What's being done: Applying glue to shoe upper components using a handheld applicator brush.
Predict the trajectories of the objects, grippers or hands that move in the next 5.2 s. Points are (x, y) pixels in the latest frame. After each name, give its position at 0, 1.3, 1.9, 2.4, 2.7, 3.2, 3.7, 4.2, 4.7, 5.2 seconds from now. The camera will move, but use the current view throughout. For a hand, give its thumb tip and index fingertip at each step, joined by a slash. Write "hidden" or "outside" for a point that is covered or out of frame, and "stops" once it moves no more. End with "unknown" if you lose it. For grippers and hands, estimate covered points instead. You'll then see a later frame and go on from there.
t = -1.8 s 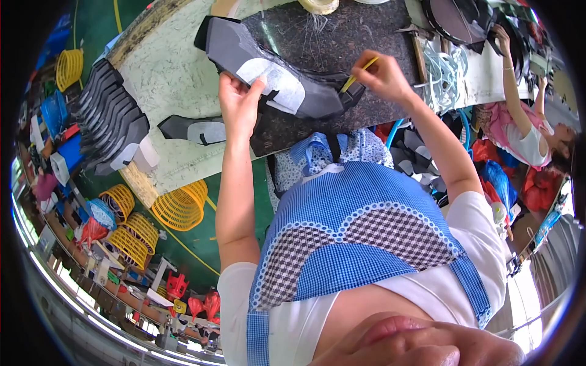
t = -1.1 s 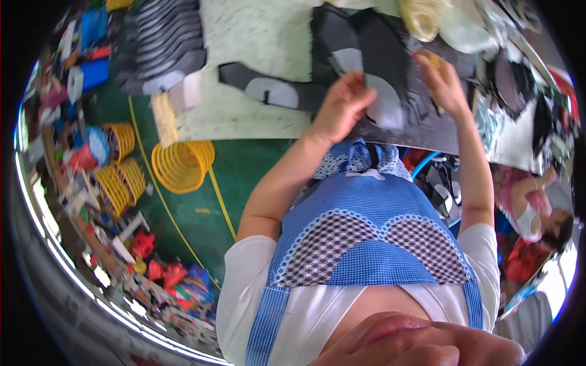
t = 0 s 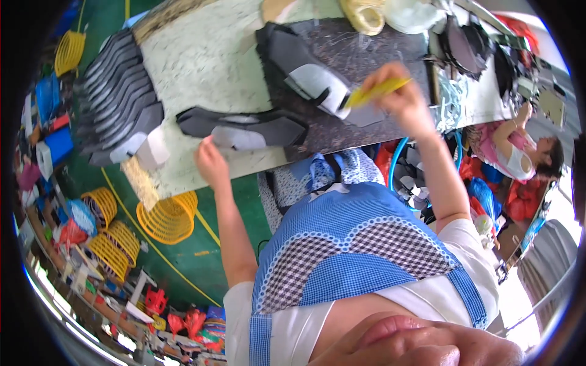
yellow glue brush: (375, 91) (387, 83) (367, 94) (344, 130) (308, 128) (390, 83) (398, 22) (311, 36) (381, 89) (368, 82)
black and grey shoe upper: (320, 84) (325, 89) (323, 85) (252, 174) (239, 145) stops
left hand: (213, 141)/(208, 138) (309, 87)/(288, 83) (299, 72)/(303, 70) (214, 169)/(220, 140) (212, 147)/(191, 151) (205, 153)/(185, 151) (304, 75)/(299, 73) (307, 85)/(301, 76) (307, 81)/(297, 67) (286, 78)/(296, 74)
right hand: (379, 90)/(379, 81) (380, 82)/(382, 82) (367, 96)/(365, 84) (337, 149)/(329, 133) (296, 140)/(306, 136) (389, 80)/(388, 77) (400, 17)/(391, 19) (313, 33)/(318, 38) (377, 88)/(379, 87) (359, 80)/(349, 72)

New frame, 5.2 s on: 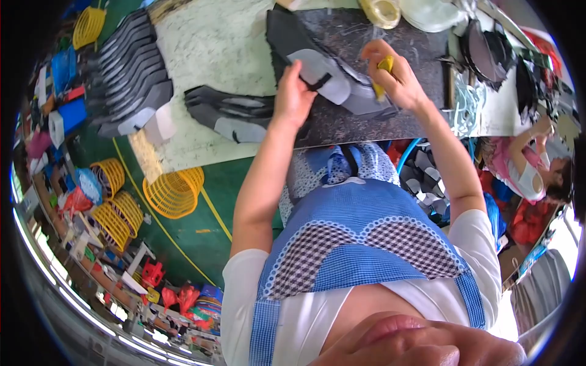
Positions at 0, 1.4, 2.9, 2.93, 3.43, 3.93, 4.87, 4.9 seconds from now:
yellow glue brush: (383, 75) (394, 69) (396, 75) (396, 72) (366, 63) (334, 132) (307, 117) (305, 113)
black and grey shoe upper: (322, 75) (240, 119) stops
black and grey shoe upper: hidden (332, 78) (333, 76) (332, 75) (336, 84) (247, 173) (255, 140) (254, 138)
left hand: (301, 63)/(311, 59) (213, 139)/(201, 139) (316, 72)/(316, 61) (315, 71)/(317, 62) (317, 75)/(321, 67) (225, 180)/(226, 157) (239, 136)/(221, 142) (239, 135)/(221, 141)
right hand: (373, 72)/(365, 62) (396, 64)/(397, 63) (392, 71)/(393, 71) (396, 68)/(397, 69) (373, 69)/(360, 59) (324, 157)/(323, 142) (309, 123)/(318, 118) (308, 119)/(316, 114)

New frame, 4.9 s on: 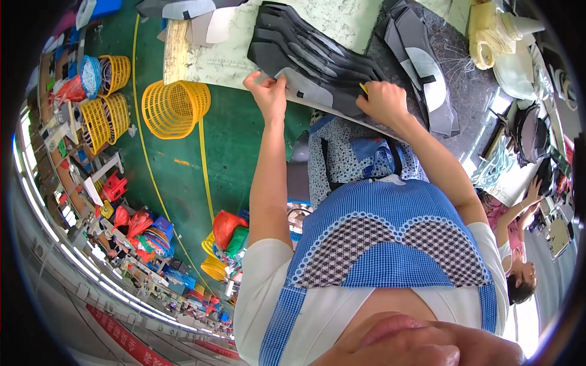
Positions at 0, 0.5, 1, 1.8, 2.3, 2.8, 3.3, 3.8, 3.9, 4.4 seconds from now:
yellow glue brush: (364, 89) (460, 93) (504, 71) (457, 102) (455, 103) (421, 122) (363, 79) (511, 83) (502, 65) (423, 37)
black and grey shoe upper: (306, 86) (307, 70) stops
black and grey shoe upper: (427, 77) (427, 77) (425, 76) (433, 79) (428, 80) (327, 132) (309, 85) (305, 81) stops
left hand: (284, 77)/(260, 74) (265, 69)/(247, 73) (408, 66)/(385, 48) (410, 68)/(400, 49) (404, 53)/(409, 56) (281, 109)/(294, 83) (279, 73)/(249, 71) (278, 75)/(260, 70) (349, 74)/(334, 60) (404, 79)/(382, 65)
right hand: (365, 96)/(373, 96) (456, 88)/(458, 82) (508, 66)/(498, 69) (461, 103)/(459, 102) (454, 105)/(455, 97) (409, 138)/(404, 122) (363, 89)/(374, 87) (516, 78)/(511, 74) (508, 65)/(503, 60) (426, 31)/(424, 35)

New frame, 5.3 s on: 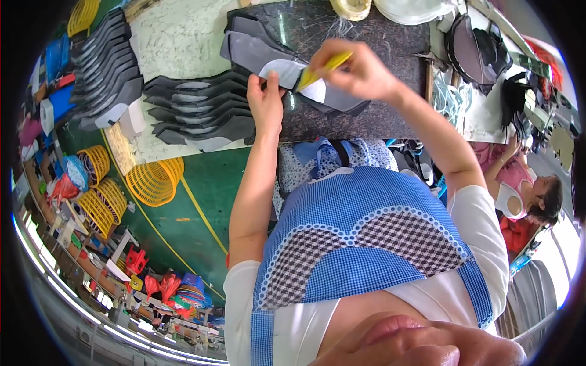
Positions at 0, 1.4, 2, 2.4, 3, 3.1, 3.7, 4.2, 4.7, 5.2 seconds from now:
yellow glue brush: (322, 70) (315, 88) (370, 22) (274, 19) (350, 68) (314, 56) (313, 62) (257, 124) (349, 42) (374, 19)
black and grey shoe upper: (293, 78) (202, 152) stops
black and grey shoe upper: hidden (276, 67) (279, 70) (281, 71) (278, 71) (282, 71) (215, 156) (206, 162) stops
left hand: (274, 71)/(273, 76) (189, 151)/(179, 156) (272, 70)/(255, 64) (275, 74)/(266, 67) (264, 64)/(266, 60) (263, 59)/(272, 57) (207, 142)/(214, 116) (201, 156)/(187, 164) (189, 168)/(181, 173) (277, 90)/(276, 84)
right hand: (330, 74)/(327, 69) (305, 89)/(310, 83) (378, 5)/(369, 12) (274, 19)/(284, 22) (342, 64)/(348, 64) (313, 64)/(314, 59) (304, 79)/(301, 67) (258, 136)/(268, 126) (356, 34)/(355, 33) (377, 3)/(369, 9)

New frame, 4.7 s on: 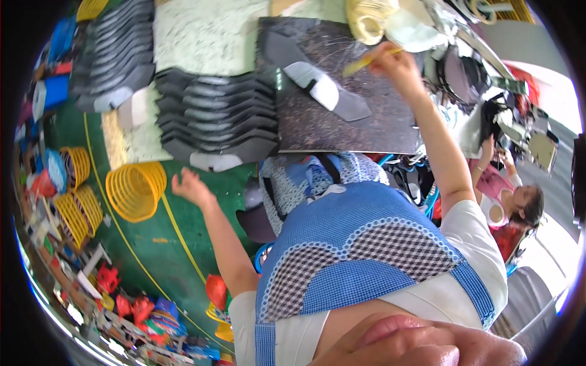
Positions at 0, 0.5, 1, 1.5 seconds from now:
yellow glue brush: (368, 61) (386, 46) (349, 75) (361, 74)
left hand: (187, 170)/(176, 176) (296, 98)/(292, 95) (304, 97)/(294, 93) (291, 86)/(296, 86)
right hand: (376, 55)/(373, 55) (391, 33)/(382, 37) (346, 72)/(350, 72) (358, 76)/(360, 75)

